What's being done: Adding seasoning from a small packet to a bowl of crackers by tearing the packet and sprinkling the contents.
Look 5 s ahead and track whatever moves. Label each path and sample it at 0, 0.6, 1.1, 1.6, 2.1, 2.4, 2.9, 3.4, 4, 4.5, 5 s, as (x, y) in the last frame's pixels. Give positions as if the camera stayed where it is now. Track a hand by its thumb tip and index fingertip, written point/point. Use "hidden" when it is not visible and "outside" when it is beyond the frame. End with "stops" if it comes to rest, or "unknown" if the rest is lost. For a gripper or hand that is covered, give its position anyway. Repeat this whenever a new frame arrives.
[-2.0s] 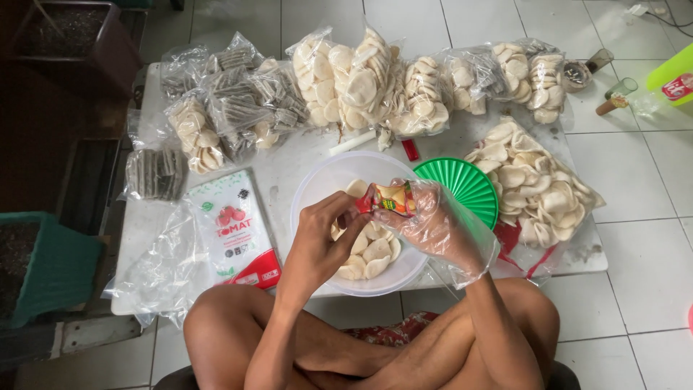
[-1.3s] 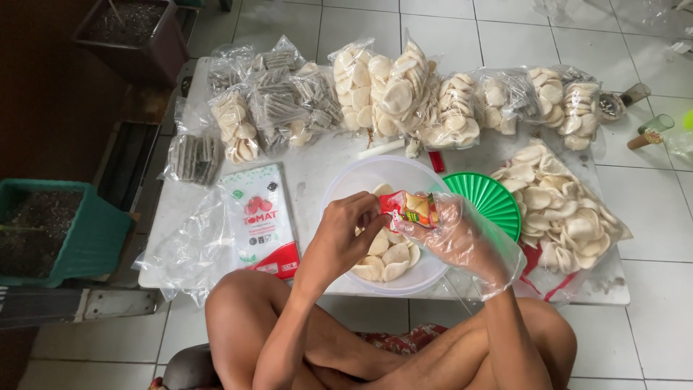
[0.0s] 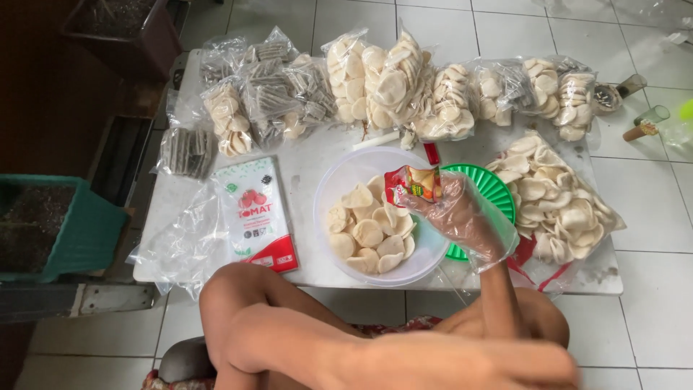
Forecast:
small red seasoning packet: (413, 186) (416, 179) (410, 191) (407, 190) (407, 189) (408, 189) (421, 180) (417, 182) (404, 177) (398, 178) (393, 179)
left hand: (411, 271)/(417, 241) (345, 273)/(336, 251) (386, 208)/(374, 180) (385, 206)/(380, 213) (384, 203)/(384, 209) (384, 203)/(383, 209) (392, 194)/(392, 194) (390, 198)/(392, 199) (380, 199)/(380, 203) (384, 199)/(380, 208) (386, 198)/(381, 208)
right hand: (392, 202)/(435, 185) (430, 189)/(403, 193) (391, 206)/(407, 190) (382, 203)/(405, 182) (373, 202)/(402, 177) (381, 202)/(409, 183) (398, 186)/(420, 195) (395, 193)/(424, 201) (394, 188)/(410, 199) (400, 183)/(415, 199) (423, 195)/(398, 192)

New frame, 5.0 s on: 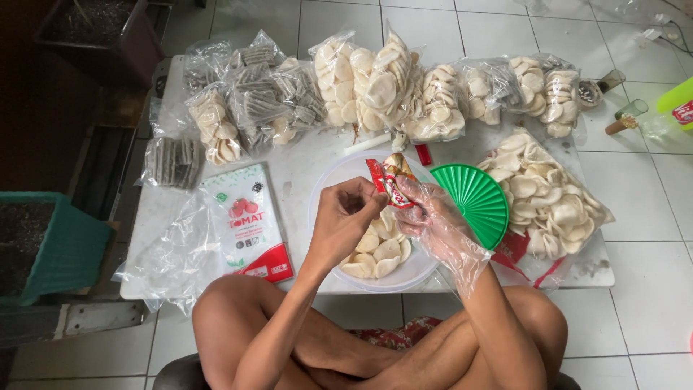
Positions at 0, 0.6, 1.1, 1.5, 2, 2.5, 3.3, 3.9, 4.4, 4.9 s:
small red seasoning packet: (392, 180) (400, 181) (409, 176) (394, 172) (404, 189) (425, 176) (415, 197) (417, 219) (419, 222) (374, 120)
left hand: (386, 200)/(381, 210) (378, 201)/(376, 206) (383, 196)/(383, 204) (370, 189)/(370, 196) (382, 216)/(385, 225) (401, 187)/(415, 180) (427, 186)/(425, 188) (419, 194)/(418, 199) (414, 192)/(409, 201) (376, 95)/(374, 98)
right hand: (422, 195)/(395, 193) (379, 189)/(393, 205) (399, 186)/(413, 198) (386, 181)/(399, 194) (395, 200)/(402, 211) (425, 182)/(425, 187) (426, 194)/(461, 148) (426, 190)/(432, 204) (428, 192)/(433, 208) (452, 192)/(453, 188)

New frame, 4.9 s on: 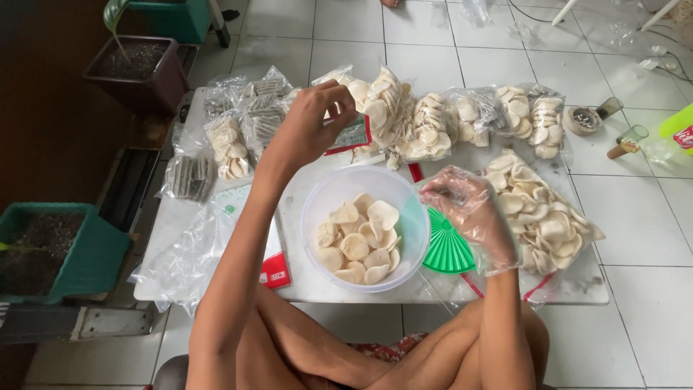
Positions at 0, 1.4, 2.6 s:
small red seasoning packet: (349, 134) (330, 150) (330, 150)
left hand: (355, 116)/(352, 118) (320, 176)/(285, 132) (311, 216)/(290, 179)
right hand: (421, 197)/(421, 194) (361, 214)/(368, 223) (406, 196)/(398, 198)

